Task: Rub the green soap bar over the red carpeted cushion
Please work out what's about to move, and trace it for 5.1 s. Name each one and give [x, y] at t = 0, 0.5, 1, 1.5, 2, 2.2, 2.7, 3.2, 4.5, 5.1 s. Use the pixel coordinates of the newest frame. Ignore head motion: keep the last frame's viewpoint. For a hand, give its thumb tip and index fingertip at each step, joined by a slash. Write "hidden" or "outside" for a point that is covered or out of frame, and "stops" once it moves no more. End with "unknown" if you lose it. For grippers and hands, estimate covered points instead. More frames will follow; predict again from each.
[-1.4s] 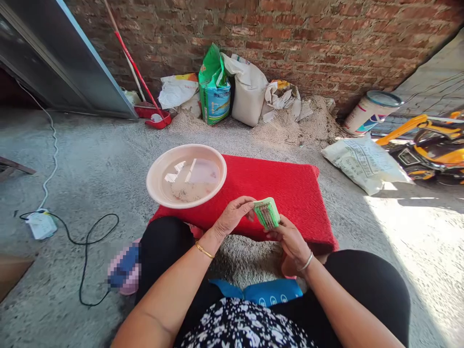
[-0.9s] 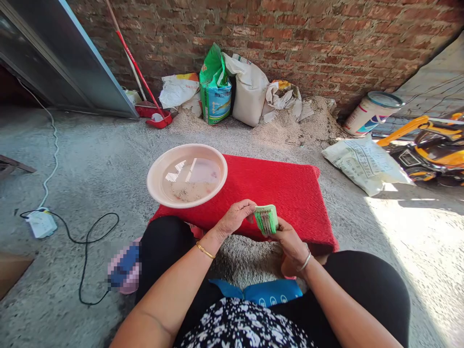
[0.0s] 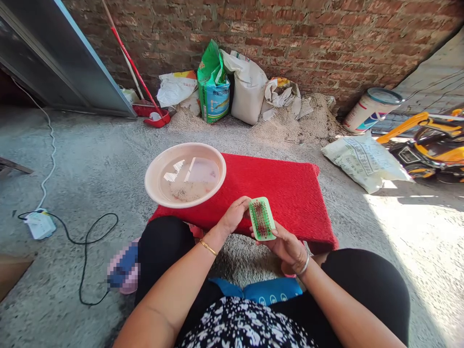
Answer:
light green scrub brush: [262, 218] [269, 221] [274, 218] [274, 219] [273, 220] [273, 221] [274, 222] [274, 223] [274, 222] [275, 217]
left hand: [255, 200]/[253, 208] [259, 203]/[259, 208] [262, 212]/[265, 210] [262, 212]/[263, 211] [261, 213]/[263, 212] [261, 213]/[263, 213] [263, 217]/[263, 217] [264, 216]/[263, 218] [265, 217]/[263, 217] [263, 216]/[269, 209]
right hand: [270, 231]/[258, 222] [270, 224]/[261, 219] [273, 222]/[266, 216] [273, 222]/[266, 215] [271, 224]/[266, 215] [271, 224]/[266, 214] [270, 225]/[266, 218] [270, 225]/[266, 215] [270, 225]/[267, 215] [269, 221]/[267, 210]

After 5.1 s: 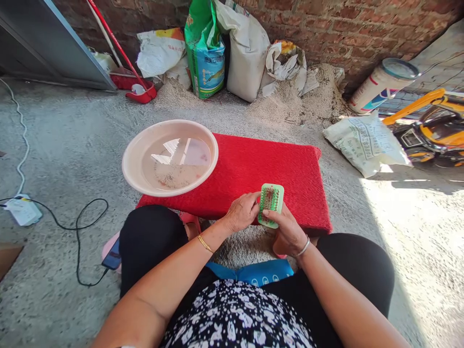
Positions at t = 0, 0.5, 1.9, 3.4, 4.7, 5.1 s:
right hand: [264, 210]/[263, 197] [263, 211]/[262, 196] [273, 200]/[264, 192] [269, 201]/[262, 192] [265, 209]/[261, 195] [267, 207]/[262, 196]

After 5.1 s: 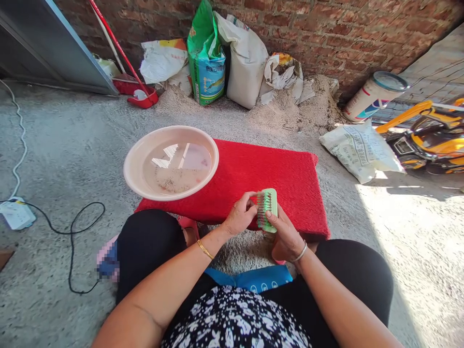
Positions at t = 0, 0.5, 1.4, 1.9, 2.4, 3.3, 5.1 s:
light green scrub brush: [268, 210] [268, 210] [268, 210] [268, 211] [268, 211] [269, 210] [287, 219]
right hand: [266, 212]/[261, 201] [264, 211]/[261, 199] [266, 211]/[262, 203] [265, 211]/[261, 203] [265, 211]/[261, 203] [266, 212]/[262, 206] [286, 219]/[277, 214]

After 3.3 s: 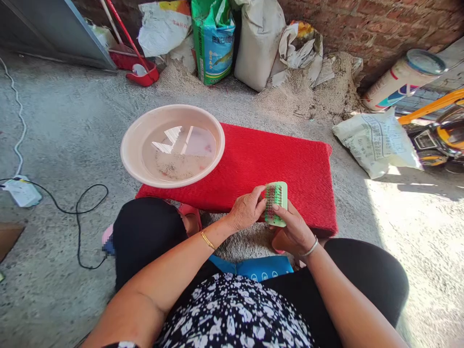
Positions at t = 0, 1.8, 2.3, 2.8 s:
light green scrub brush: [276, 203] [296, 214] [330, 197] [296, 188]
right hand: [273, 205]/[268, 198] [296, 214]/[285, 207] [334, 197]/[320, 184] [287, 200]/[295, 181]

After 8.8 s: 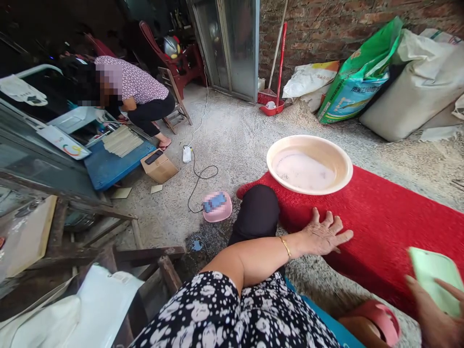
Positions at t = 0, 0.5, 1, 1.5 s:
light green scrub brush: hidden hidden [442, 284] [430, 271]

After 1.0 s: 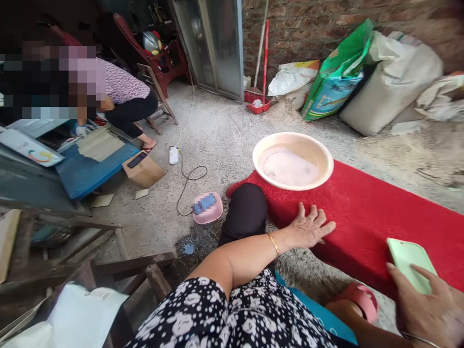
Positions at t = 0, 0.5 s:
light green scrub brush: [412, 265] [402, 255]
right hand: [388, 263]/[408, 258] [385, 257]/[397, 256]

